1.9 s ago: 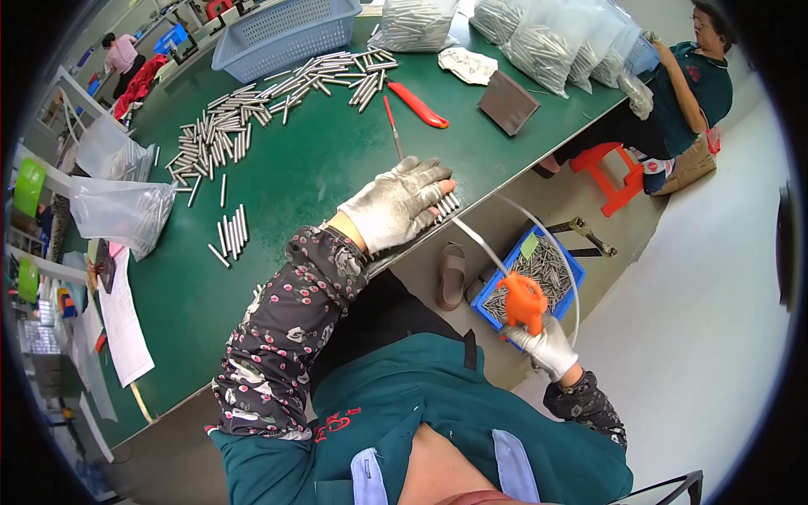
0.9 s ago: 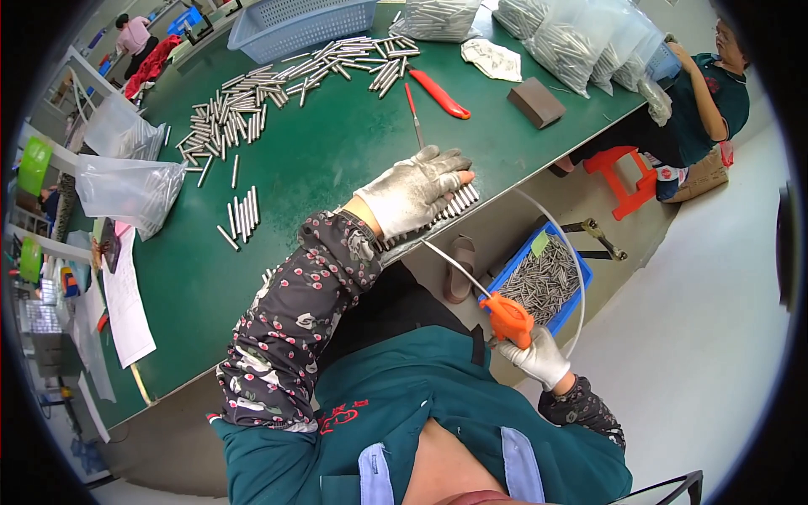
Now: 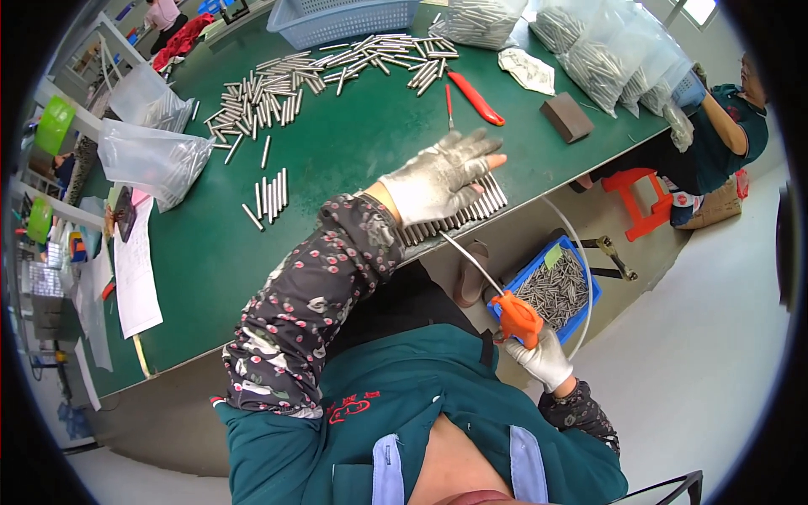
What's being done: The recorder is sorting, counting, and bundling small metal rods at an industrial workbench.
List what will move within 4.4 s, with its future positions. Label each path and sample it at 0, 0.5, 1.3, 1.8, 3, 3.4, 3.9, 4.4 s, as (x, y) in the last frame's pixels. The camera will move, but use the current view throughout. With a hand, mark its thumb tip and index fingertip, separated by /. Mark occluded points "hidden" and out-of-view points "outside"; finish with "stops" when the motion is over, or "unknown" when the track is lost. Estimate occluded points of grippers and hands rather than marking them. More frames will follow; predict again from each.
orange air blow gun: (519, 318) (507, 323) (503, 323) (495, 329) (488, 330) (471, 333) (467, 328) (489, 322)
bunch of metal rods: (427, 225) (410, 228) (405, 230) (388, 233) (385, 236) (377, 238) (380, 236) (374, 238)
left hand: (473, 187)/(502, 159) (396, 279)/(410, 196) (398, 279)/(413, 196) (354, 280)/(358, 179) (360, 308)/(366, 222) (336, 320)/(337, 229) (346, 311)/(344, 226) (325, 311)/(307, 212)
right hand: (505, 343)/(502, 328) (497, 347)/(497, 334) (488, 351)/(489, 338) (487, 354)/(485, 341) (481, 355)/(480, 340) (470, 357)/(466, 342) (466, 355)/(463, 341) (477, 351)/(472, 331)

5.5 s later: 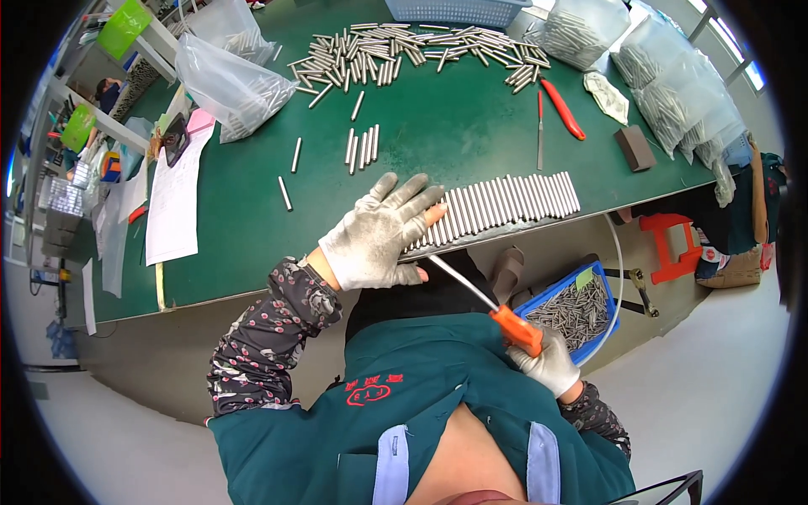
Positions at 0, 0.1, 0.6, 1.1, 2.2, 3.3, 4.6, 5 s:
orange air blow gun: (516, 330) (534, 320) (534, 324) (548, 318) (568, 319) (643, 170) (590, 109) (594, 115)
left hand: (430, 282)/(442, 203) (429, 283)/(444, 206) (429, 284)/(442, 206) (455, 273)/(467, 194) (491, 242)/(513, 172) (453, 234)/(482, 163) (356, 238)/(348, 230) (362, 238)/(354, 235)
right hand: (514, 351)/(515, 337) (517, 348)/(520, 337) (525, 347)/(527, 333) (536, 342)/(537, 329) (556, 339)/(555, 324) (640, 200)/(637, 197) (588, 138)/(590, 122) (567, 167)/(566, 152)

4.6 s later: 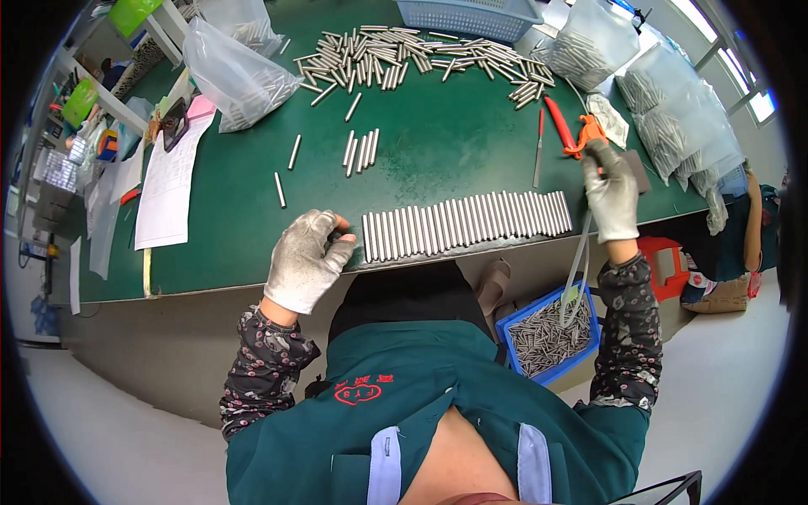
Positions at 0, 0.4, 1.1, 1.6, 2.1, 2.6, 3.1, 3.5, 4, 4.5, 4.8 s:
bunch of metal rods: (465, 222) (462, 223) (460, 223) (460, 222) (483, 217) (514, 205) (514, 205) (514, 205) (514, 205) (469, 223) (463, 223)
metal rod: hidden hidden hidden hidden hidden (483, 196) (452, 6) hidden hidden hidden hidden
left hand: (349, 240)/(341, 231) (355, 240)/(347, 237) (358, 240)/(347, 238) (358, 239)/(346, 235) (486, 246)/(477, 182) (494, 213)/(483, 162) (479, 21)/outside (442, 4)/outside (330, 197)/(327, 192) (356, 232)/(346, 232) (351, 232)/(348, 229)
right hand: (587, 159)/(590, 144) (563, 186)/(563, 171) (556, 187)/(553, 170) (550, 189)/(546, 174) (532, 243)/(533, 226) (542, 253)/(547, 236) (561, 268)/(569, 257) (569, 263)/(576, 252) (568, 217)/(562, 199) (559, 214)/(554, 196) (565, 208)/(556, 194)

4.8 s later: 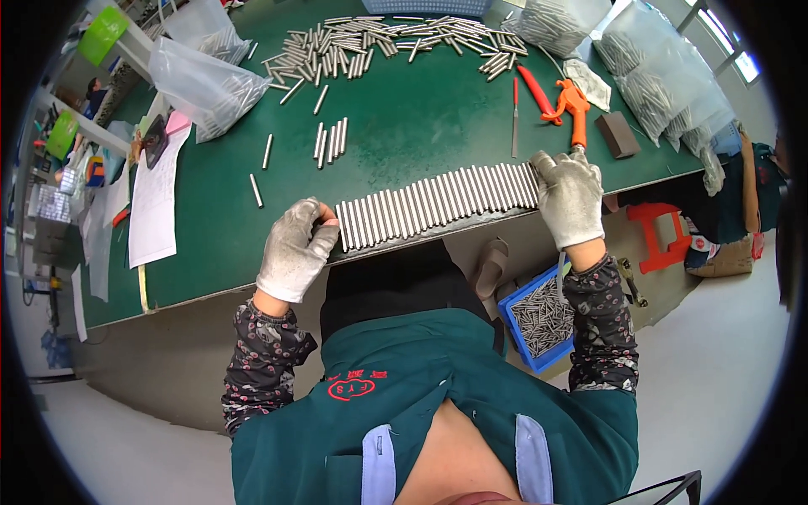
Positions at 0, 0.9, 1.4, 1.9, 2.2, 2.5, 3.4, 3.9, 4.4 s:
bunch of metal rods: (437, 202) (439, 201) (458, 192) (458, 192) (458, 192) (458, 192) (458, 192) (458, 192) (436, 203)
metal rod: hidden hidden hidden (435, 204) (441, 198) (447, 158) hidden hidden hidden
left hand: (328, 224)/(325, 222) (330, 225)/(323, 222) (434, 227)/(420, 164) (440, 229)/(426, 178) (448, 222)/(430, 172) (441, 182)/(423, 130) outside (319, 153)/(310, 134) (346, 237)/(332, 226)
right hand: (549, 176)/(538, 163) (477, 229)/(464, 213) (477, 272)/(473, 253) (481, 283)/(477, 269) (479, 282)/(475, 269) (481, 279)/(478, 268) (515, 255)/(517, 247) (558, 174)/(550, 154) (528, 175)/(521, 158)

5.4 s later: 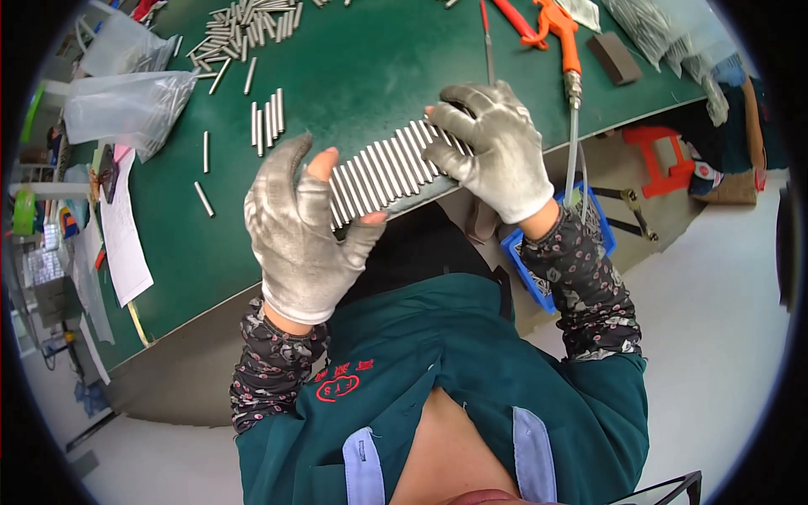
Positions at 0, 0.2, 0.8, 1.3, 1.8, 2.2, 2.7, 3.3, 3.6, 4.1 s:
bunch of metal rods: (389, 170) (390, 173) (393, 163) (379, 184) (357, 181) (357, 192) (356, 196) (372, 233) (379, 263) (354, 302)
left hand: (386, 211)/(327, 143) (335, 216)/(274, 164) (270, 248)/(237, 249) (359, 226)/(300, 206) (380, 196)/(347, 164) (349, 222)/(337, 181) (327, 233)/(330, 201) (326, 234)/(393, 190) (351, 244)/(395, 206) (384, 294)/(392, 222)
right hand: (438, 146)/(442, 114) (440, 147)/(439, 118) (452, 136)/(441, 116) (430, 171)/(417, 142) (374, 180)/(352, 157) (353, 200)/(332, 162) (356, 218)/(335, 176) (380, 256)/(353, 221) (372, 292)/(348, 240) (329, 311)/(305, 242)

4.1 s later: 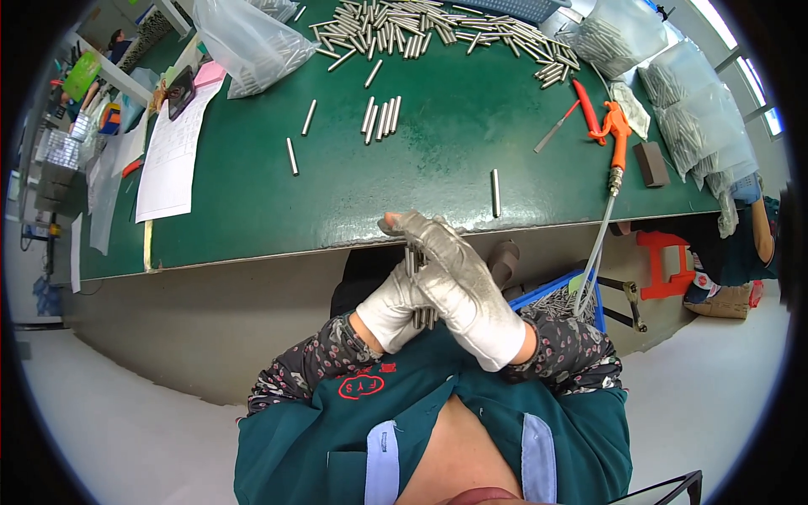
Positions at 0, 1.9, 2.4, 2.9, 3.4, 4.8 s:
bunch of metal rods: (420, 288) (404, 158) (410, 157) (430, 152) stops
left hand: (445, 289)/(453, 239) (421, 189)/(403, 101) (429, 186)/(413, 97) (454, 185)/(433, 94) (456, 185)/(440, 93) (453, 193)/(442, 92)
right hand: (409, 283)/(398, 223) (429, 166)/(433, 144) (434, 162)/(435, 139) (457, 156)/(457, 133) (464, 161)/(465, 137) (452, 177)/(456, 144)

